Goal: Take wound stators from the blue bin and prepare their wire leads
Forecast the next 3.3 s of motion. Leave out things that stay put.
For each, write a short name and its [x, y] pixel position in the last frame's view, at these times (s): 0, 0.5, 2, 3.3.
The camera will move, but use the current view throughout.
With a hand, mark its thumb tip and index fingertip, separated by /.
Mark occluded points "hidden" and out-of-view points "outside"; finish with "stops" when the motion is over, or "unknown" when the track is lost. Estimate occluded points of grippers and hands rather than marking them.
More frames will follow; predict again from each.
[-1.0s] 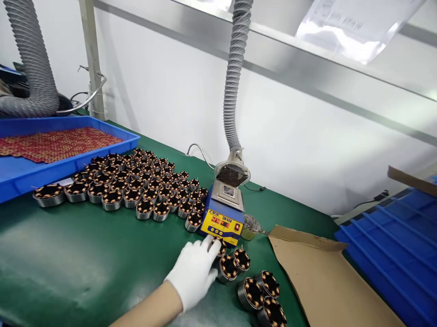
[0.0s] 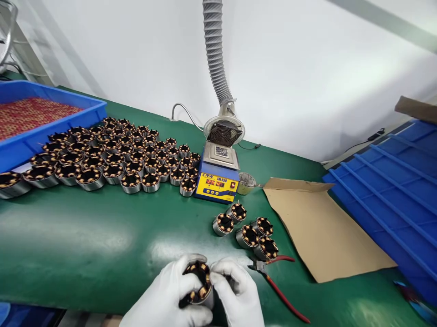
copper-wound stator: [197, 283] [203, 279] [216, 283] [198, 271]
left hand: [200, 310]/[206, 302] [200, 298]/[206, 289] [202, 314]/[216, 258] [183, 226]/[186, 224]
right hand: [209, 273]/[208, 283] [219, 281]/[203, 263] [232, 260]/[209, 258] [181, 279]/[198, 265]

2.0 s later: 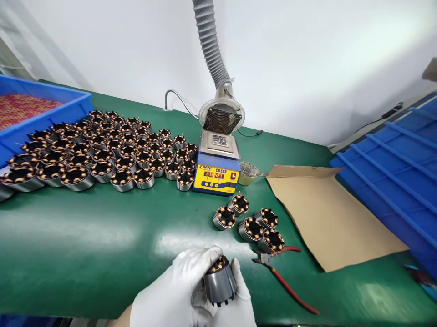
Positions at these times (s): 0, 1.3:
copper-wound stator: [218, 280] [199, 267]
left hand: [204, 314]/[217, 255] [178, 225]/[183, 221]
right hand: [233, 258]/[209, 256] [181, 277]/[198, 263]

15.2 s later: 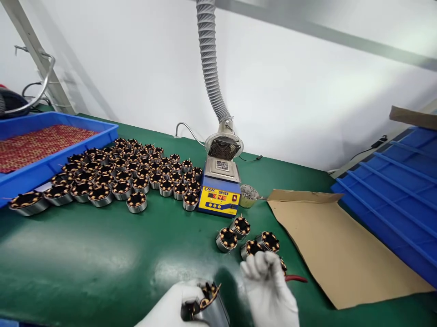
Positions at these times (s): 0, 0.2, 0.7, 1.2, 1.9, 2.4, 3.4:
copper-wound stator: hidden [207, 286] [208, 282] [212, 281] [213, 285] [202, 276] [201, 279]
right hand: [268, 261]/[259, 264] [219, 286]/[205, 268] [217, 275]/[205, 262] [222, 273]/[207, 268] [225, 271]/[201, 270] [187, 289]/[202, 269] [182, 286]/[199, 274]

